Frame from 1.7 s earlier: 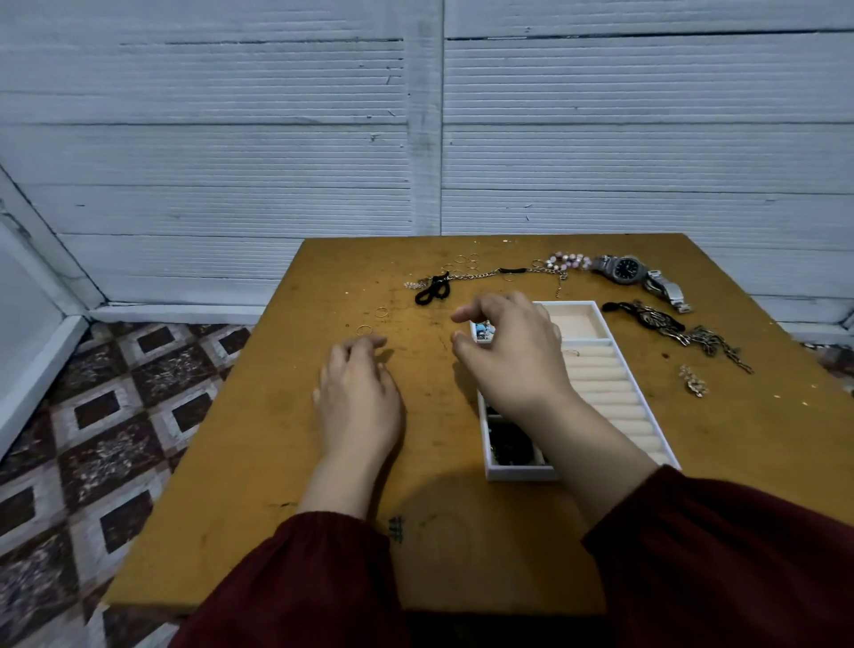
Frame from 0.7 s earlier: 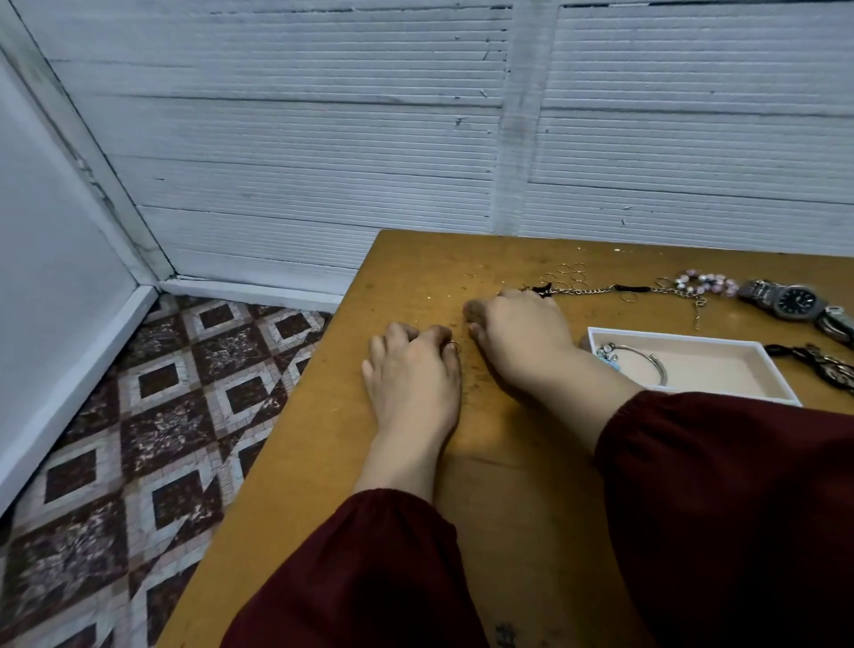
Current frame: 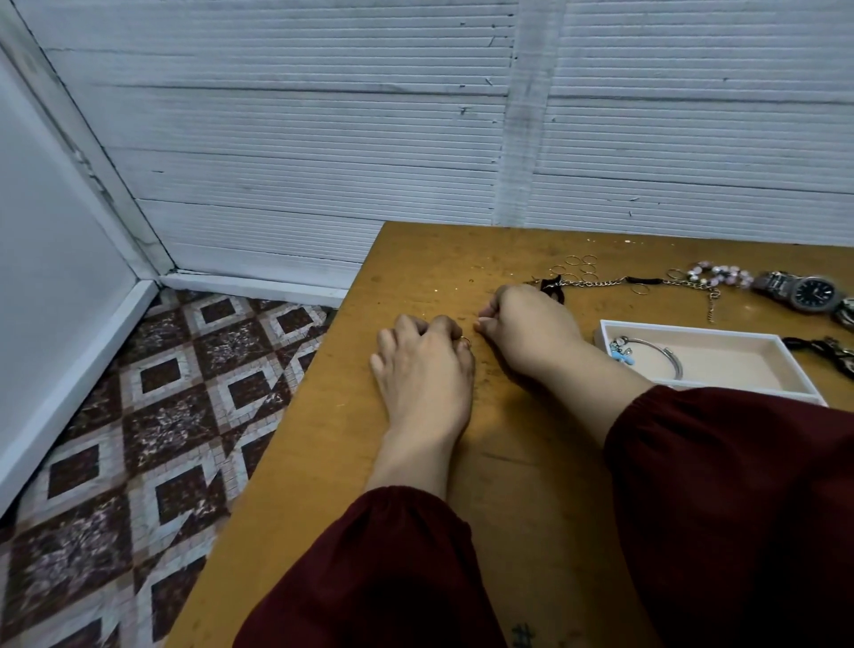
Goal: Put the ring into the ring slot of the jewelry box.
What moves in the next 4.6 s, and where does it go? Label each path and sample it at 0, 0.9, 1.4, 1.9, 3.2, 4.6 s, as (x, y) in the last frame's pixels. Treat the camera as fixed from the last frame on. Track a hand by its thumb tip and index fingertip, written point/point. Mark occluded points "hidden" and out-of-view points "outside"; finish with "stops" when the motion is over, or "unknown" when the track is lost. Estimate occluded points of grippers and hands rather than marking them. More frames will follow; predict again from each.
thin gold ring: hidden hidden (463, 331) (475, 337) (770, 408) hidden
thin gold ring: (474, 325) hidden hidden (531, 326) outside outside
left hand: (462, 333)/(453, 322) (461, 323)/(452, 327) (445, 312)/(445, 322) (461, 333)/(469, 329) (770, 399)/(765, 394) (775, 432)/(761, 422)
right hand: (475, 318)/(480, 318) (474, 315)/(487, 310) (489, 301)/(495, 299) (538, 302)/(541, 304) outside outside

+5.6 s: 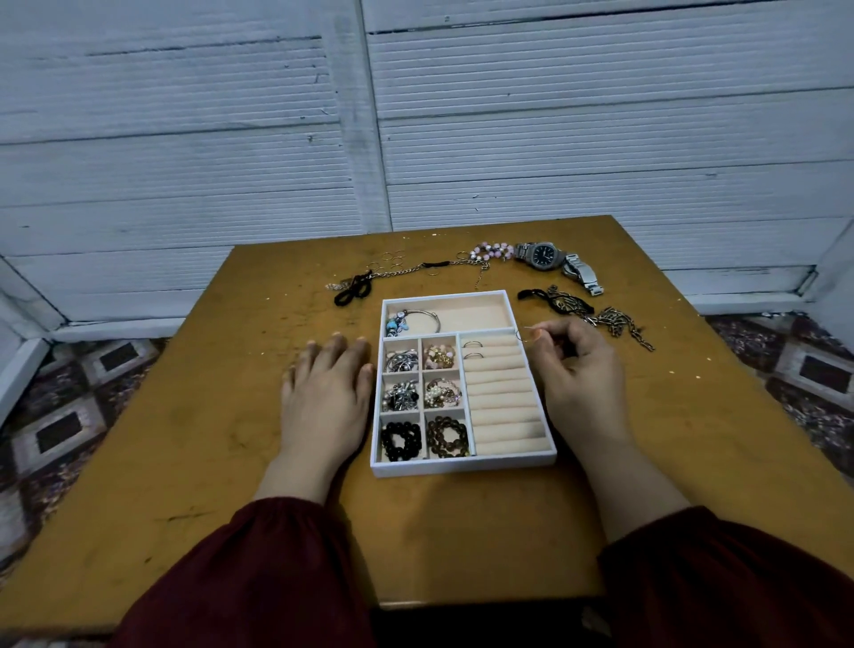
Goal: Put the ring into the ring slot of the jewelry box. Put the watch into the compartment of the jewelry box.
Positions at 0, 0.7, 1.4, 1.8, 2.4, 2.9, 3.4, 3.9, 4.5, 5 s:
thin gold ring: (526, 333) (494, 337) (494, 342) (492, 342) (494, 344) hidden hidden hidden hidden hidden
black beaded bracelet: (352, 289) (352, 289) (352, 289) (352, 289) (352, 289) (352, 289) (352, 289) (349, 292) (355, 291) (376, 258)
left hand: (367, 361)/(362, 332) (372, 360)/(365, 330) (371, 359)/(365, 329) (372, 358)/(367, 330) (372, 359)/(365, 330) (349, 354)/(349, 343) (309, 314)/(315, 302) (301, 293)/(306, 285) (307, 294)/(313, 286) (318, 274)/(323, 270)
right hand: (537, 333)/(531, 333) (504, 325)/(499, 329) (503, 326)/(503, 336) (498, 330)/(501, 337) (509, 319)/(504, 328) (432, 304)/(427, 302) (361, 287)/(354, 281) (353, 298)/(360, 289) (366, 273)/(382, 283) (373, 222)/(372, 229)

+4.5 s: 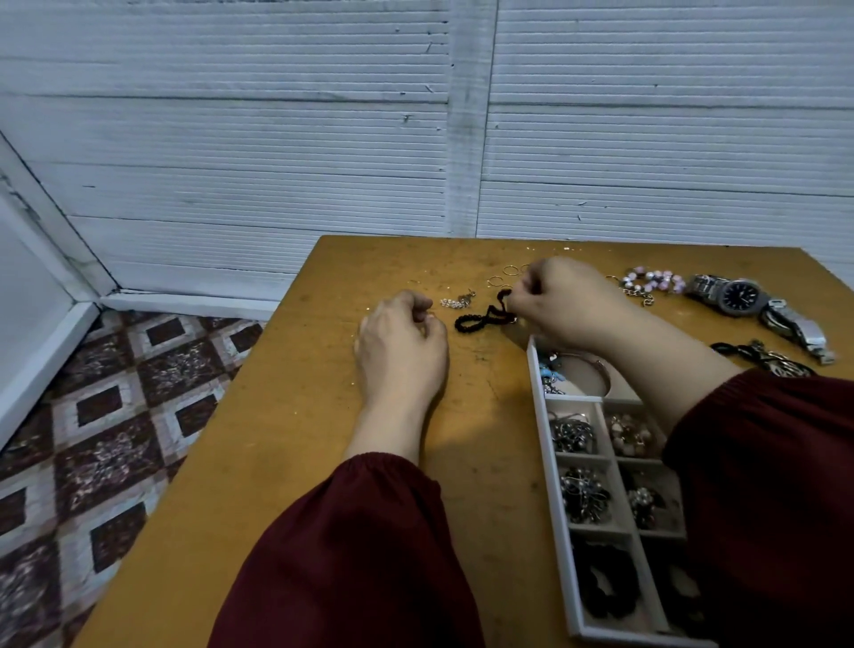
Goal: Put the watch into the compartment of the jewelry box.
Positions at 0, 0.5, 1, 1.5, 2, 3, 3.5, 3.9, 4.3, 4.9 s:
black beaded bracelet: (486, 315) (530, 278) (529, 284) (549, 273) (625, 297) (752, 535) (717, 501) (710, 480) (703, 466) (666, 506)
small silver chain piece: (456, 302) (456, 302) (475, 322) (500, 348) (537, 387) hidden hidden hidden hidden hidden
left hand: (427, 312)/(433, 302) (440, 288)/(442, 282) (479, 282)/(469, 278) (482, 279)/(474, 282) (551, 338)/(531, 340) (498, 432)/(505, 442) (492, 430)/(512, 453) (488, 425)/(505, 443) (485, 425)/(497, 436) (488, 424)/(493, 432)
right hand: (512, 295)/(528, 310) (542, 230)/(538, 240) (549, 235)/(543, 240) (570, 219)/(565, 224) (670, 218)/(662, 224) (816, 454)/(839, 472) (775, 440)/(803, 456) (778, 414)/(807, 423) (769, 410)/(784, 415) (687, 481)/(715, 506)

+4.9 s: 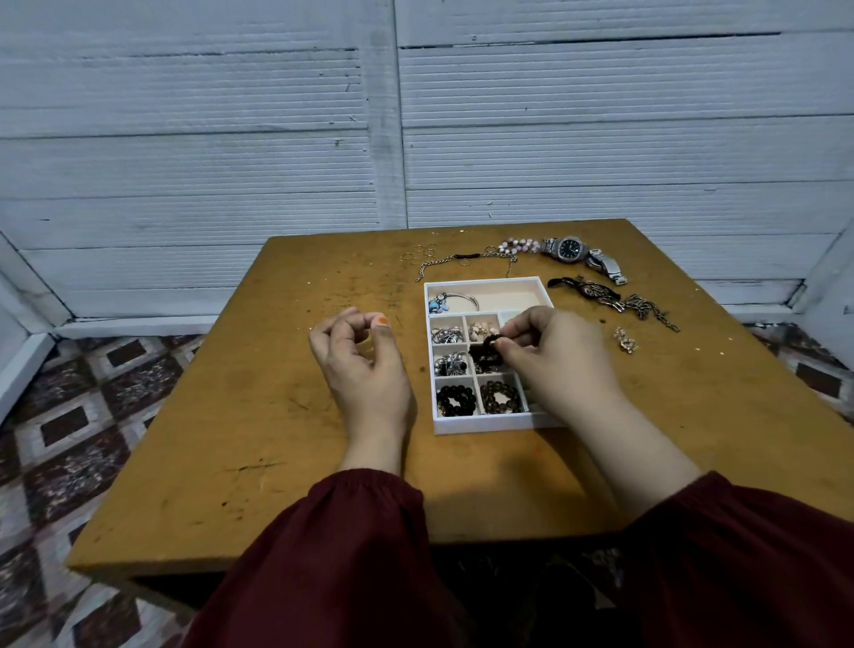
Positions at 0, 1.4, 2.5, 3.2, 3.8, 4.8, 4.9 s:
small silver chain piece: hidden hidden hidden hidden (423, 349) (448, 325) (451, 328)
left hand: (377, 317)/(379, 320) (378, 318)/(383, 319) (377, 319)/(380, 319) (382, 320)/(385, 319) (413, 315)/(419, 314) (457, 306)/(445, 311) (455, 304)/(450, 308)
right hand: (496, 337)/(503, 341) (476, 342)/(475, 337) (508, 330)/(490, 320) (595, 374)/(580, 351) stops

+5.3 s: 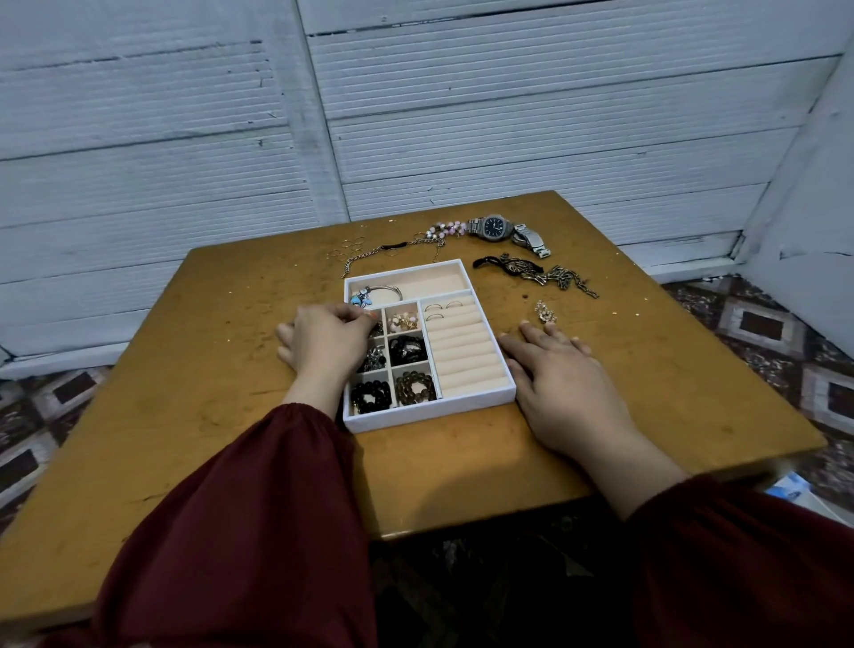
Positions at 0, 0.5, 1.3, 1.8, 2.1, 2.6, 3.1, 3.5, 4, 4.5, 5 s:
small gold chain piece: (544, 313) (544, 313) (544, 313) (544, 313) (545, 310) (536, 307) (532, 308) (540, 301) (552, 291) (574, 295) hidden
left hand: (369, 305)/(366, 313) (370, 297)/(369, 300) (517, 305)/(523, 303) (504, 256)/(522, 246) (479, 252)/(495, 243) (482, 250)/(495, 242) (483, 250)/(498, 243) (479, 255)/(482, 241) (481, 266)/(474, 263) (494, 268)/(486, 269) (505, 247)/(507, 237)
right hand: (506, 354)/(496, 323) (506, 353)/(498, 323) (549, 337)/(539, 320) (565, 284)/(555, 279) (548, 321)/(547, 309) (546, 303)/(541, 295) (534, 300)/(515, 294) (534, 295)/(528, 294) (557, 271)/(555, 260) (568, 270)/(574, 255) (568, 270)/(579, 256)

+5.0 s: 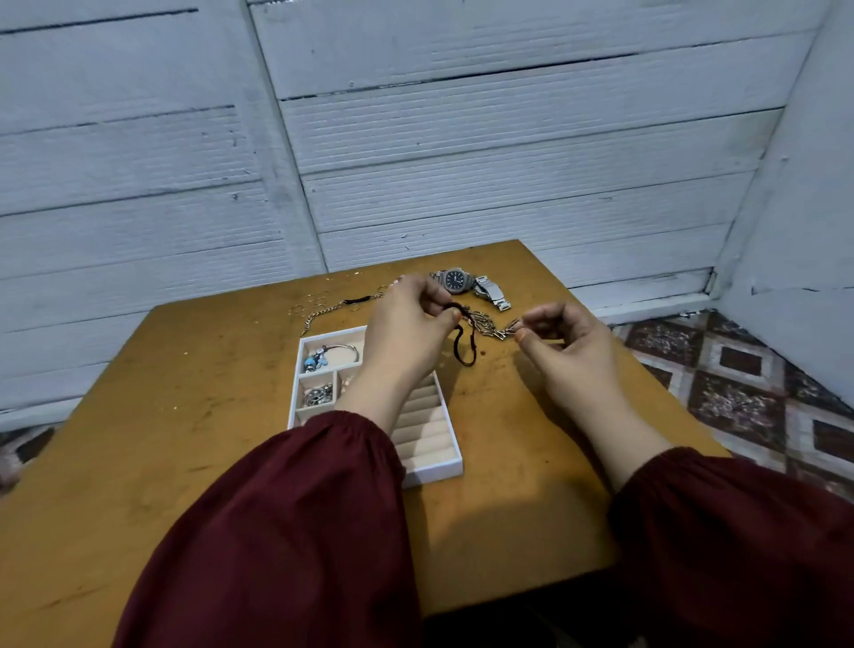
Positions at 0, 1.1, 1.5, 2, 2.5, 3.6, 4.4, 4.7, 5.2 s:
small gold chain piece: hidden (321, 373) (303, 372) (308, 385) (308, 394) hidden hidden hidden hidden
black cord loop: (463, 334) (200, 386) (204, 389) (190, 392) (187, 389) (193, 395) (228, 397) (263, 408) (298, 422)
left hand: (453, 309)/(451, 301) (209, 382)/(187, 380) (217, 385)/(200, 383) (206, 386)/(187, 387) (208, 387)/(188, 386) (211, 386)/(193, 386) (226, 378)/(205, 378) (249, 384)/(231, 385) (296, 396)/(283, 403)
right hand: (517, 331)/(526, 318) (319, 351)/(327, 332) (304, 350)/(307, 334) (306, 365)/(304, 354) (304, 380)/(297, 369) (349, 353)/(347, 346) (461, 397)/(453, 376) stops

